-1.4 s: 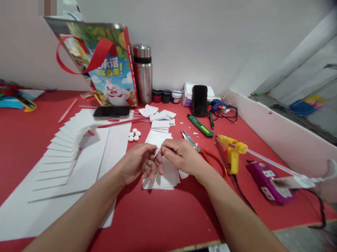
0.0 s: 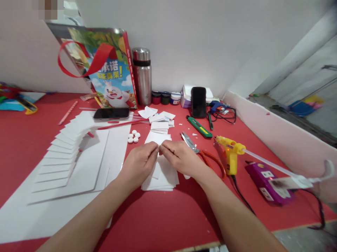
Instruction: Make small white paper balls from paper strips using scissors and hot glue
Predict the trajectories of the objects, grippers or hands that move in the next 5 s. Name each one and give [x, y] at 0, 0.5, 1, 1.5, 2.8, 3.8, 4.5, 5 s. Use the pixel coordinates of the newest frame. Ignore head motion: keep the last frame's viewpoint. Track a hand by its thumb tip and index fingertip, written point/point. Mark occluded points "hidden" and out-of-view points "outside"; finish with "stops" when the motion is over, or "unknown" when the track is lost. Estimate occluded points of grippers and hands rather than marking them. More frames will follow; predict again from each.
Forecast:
white paper strip with rolled tip: [160, 150] [159, 151] [161, 148] [161, 145] [160, 146] [173, 168] [159, 148] [164, 152]
left hand: [157, 151]/[155, 160] [158, 149]/[155, 159] [158, 151]/[163, 154] [159, 148]/[166, 146] [158, 147]/[166, 145] [158, 146]/[161, 144] [157, 145]/[160, 145] [155, 143]/[157, 143]
right hand: [161, 148]/[164, 158] [161, 153]/[165, 159] [163, 147]/[169, 156] [162, 149]/[164, 155] [162, 147]/[165, 156] [160, 144]/[160, 150] [158, 146]/[160, 147] [157, 145]/[157, 149]

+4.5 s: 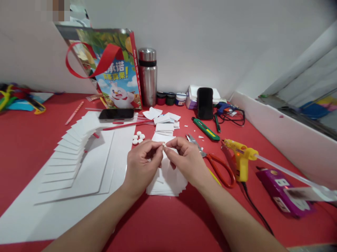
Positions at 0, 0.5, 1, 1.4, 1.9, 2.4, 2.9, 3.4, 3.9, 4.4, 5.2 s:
white paper strip with rolled tip: [165, 151] [171, 156] [165, 151] [168, 151] [166, 150] [177, 166] [164, 150] [167, 149] [166, 151] [179, 162] [165, 151]
left hand: [163, 148]/[166, 148] [161, 146]/[163, 145] [163, 149]/[167, 149] [164, 152]/[171, 142] [165, 148]/[172, 144] [161, 145]/[166, 144] [162, 146]/[166, 144] [165, 152]/[172, 144] [166, 149]/[173, 147] [162, 147]/[170, 144] [162, 150]/[169, 142]
right hand: [164, 148]/[166, 150] [163, 148]/[162, 152] [165, 148]/[165, 155] [168, 145]/[167, 153] [167, 149]/[165, 156] [168, 139]/[163, 154] [163, 145]/[168, 155] [169, 146]/[167, 154] [168, 149]/[164, 154] [170, 140]/[165, 154] [166, 148]/[163, 154]

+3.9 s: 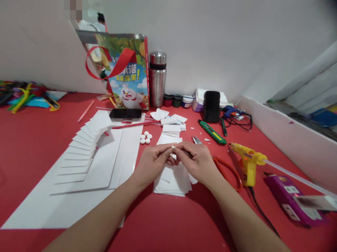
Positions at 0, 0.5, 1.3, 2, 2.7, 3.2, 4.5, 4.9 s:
white paper strip with rolled tip: [174, 151] [187, 162] [173, 151] [174, 149] [174, 149] [176, 148] [176, 151] [182, 160]
left hand: [175, 149]/[181, 148] [171, 147]/[178, 144] stops
right hand: [176, 149]/[172, 154] [178, 140]/[173, 154] [175, 148]/[171, 154] [175, 146]/[173, 155] [175, 146]/[175, 152] [178, 147]/[176, 151] [177, 148]/[176, 153] [181, 138]/[173, 145]

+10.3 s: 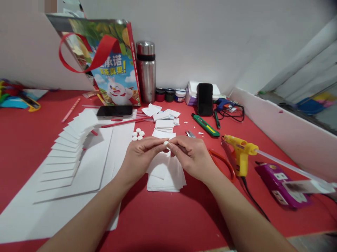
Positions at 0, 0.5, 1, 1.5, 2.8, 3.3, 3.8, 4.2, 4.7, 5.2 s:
white paper strip with rolled tip: [166, 145] [172, 149] [164, 142] [166, 142] [164, 141] [167, 143] [172, 147] [165, 141] stops
left hand: [167, 145]/[171, 142] [163, 142]/[168, 141] [163, 141]/[166, 141] [165, 146]/[170, 137] [163, 143]/[169, 139] [167, 144]/[172, 141] [166, 142]/[169, 142] [166, 143]/[168, 139] [165, 142]/[169, 136] [164, 145]/[170, 135]
right hand: [169, 145]/[167, 152] [171, 134]/[167, 147] [165, 144]/[172, 157] [168, 143]/[171, 157] [167, 147]/[167, 156] [171, 147]/[170, 154] [171, 136]/[169, 155] [168, 143]/[172, 154] [170, 142]/[169, 153] [168, 143]/[168, 154]

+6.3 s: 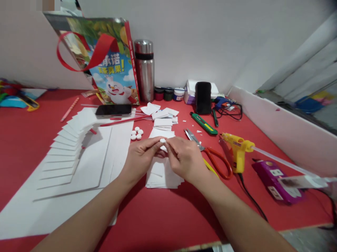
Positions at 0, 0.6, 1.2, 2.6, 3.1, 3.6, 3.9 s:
left hand: [165, 142]/[168, 138] [161, 138]/[165, 133] [162, 139]/[166, 134] [159, 137]/[165, 130] [162, 139]/[167, 132] stops
right hand: [165, 144]/[169, 154] [166, 138]/[164, 148] [163, 141]/[162, 145] [170, 131]/[160, 139] [166, 138]/[165, 146] [166, 140]/[165, 149] [167, 141]/[163, 148]

